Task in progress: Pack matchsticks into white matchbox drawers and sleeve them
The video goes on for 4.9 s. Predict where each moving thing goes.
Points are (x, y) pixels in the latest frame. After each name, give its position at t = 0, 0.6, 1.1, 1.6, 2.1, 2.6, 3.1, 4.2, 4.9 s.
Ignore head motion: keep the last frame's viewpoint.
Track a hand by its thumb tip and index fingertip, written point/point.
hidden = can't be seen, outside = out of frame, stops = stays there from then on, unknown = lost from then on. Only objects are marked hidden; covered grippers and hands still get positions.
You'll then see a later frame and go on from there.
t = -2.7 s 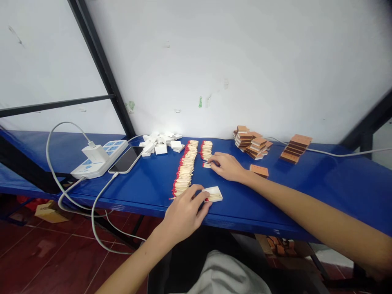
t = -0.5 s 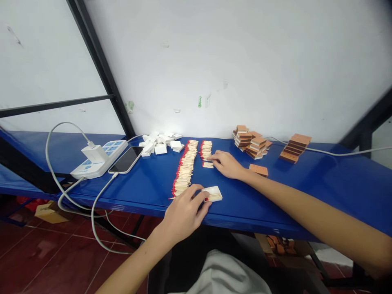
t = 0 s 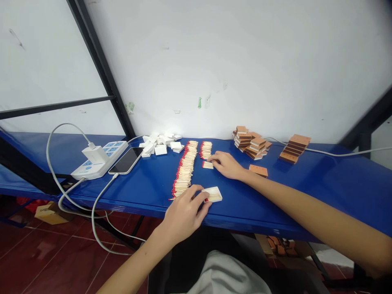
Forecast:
bunch of red-tipped matchsticks: (208, 165) (208, 165) (207, 168) (211, 174) (212, 175) (213, 175) (213, 175) (210, 190) (211, 194)
left hand: (208, 202)/(210, 197) (208, 202)/(210, 197) (207, 202)/(210, 197) (208, 202)/(210, 197) (207, 202)/(210, 197) (208, 202)/(211, 184) (208, 201)/(209, 178) (207, 201)/(208, 178) (207, 200)/(209, 192)
right hand: (214, 160)/(207, 163) (206, 166)/(207, 166) (206, 168)/(208, 173) (210, 174)/(209, 175) (211, 175)/(213, 176) (213, 174)/(214, 176) (214, 175)/(214, 178) (208, 192)/(211, 196) (209, 191)/(211, 192)

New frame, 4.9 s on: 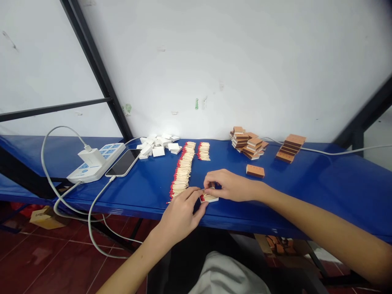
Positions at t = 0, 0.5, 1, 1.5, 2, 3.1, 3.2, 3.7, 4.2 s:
right hand: (207, 192)/(208, 193) (209, 192)/(211, 193) (214, 192)/(212, 194) (209, 194)/(214, 194) (214, 191)/(218, 189) (207, 161)/(205, 163) stops

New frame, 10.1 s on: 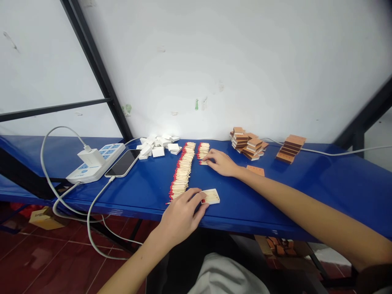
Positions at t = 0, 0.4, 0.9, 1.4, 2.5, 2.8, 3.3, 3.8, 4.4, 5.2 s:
bunch of red-tipped matchsticks: (204, 163) (204, 163) (204, 164) (205, 164) (206, 169) (211, 177) (214, 180) (215, 179) (218, 179) (209, 195)
left hand: (205, 204)/(207, 198) (204, 204)/(207, 199) (205, 204)/(207, 198) (204, 203)/(208, 198) (205, 204)/(207, 198) (205, 204)/(207, 198) (205, 205)/(207, 199) (205, 204)/(208, 199) (205, 204)/(208, 197) (205, 205)/(205, 182)
right hand: (208, 161)/(203, 162) (206, 163)/(201, 162) (209, 162)/(203, 162) (213, 162)/(203, 160) (207, 169)/(205, 171) (213, 177)/(208, 177) (215, 179)/(211, 183) (217, 177)/(210, 180) (219, 180)/(214, 178) (211, 199)/(209, 196)

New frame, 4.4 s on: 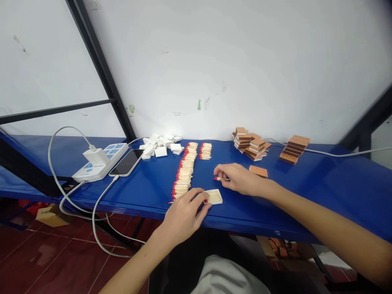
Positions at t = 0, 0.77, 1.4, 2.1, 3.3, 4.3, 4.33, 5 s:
bunch of red-tipped matchsticks: (220, 179) (212, 194) (212, 196) (212, 196) stops
left hand: (208, 204)/(210, 197) (208, 204)/(208, 182) (208, 203)/(206, 194) (209, 204)/(208, 197) (208, 203)/(210, 193) (208, 203)/(211, 194) (208, 203)/(211, 194) (206, 204)/(214, 197)
right hand: (221, 180)/(216, 178) (214, 198)/(212, 195) (212, 198)/(211, 198) (213, 198)/(211, 198) (212, 192)/(215, 195) (215, 189)/(215, 191) (215, 189)/(215, 190) (218, 188)/(220, 194)

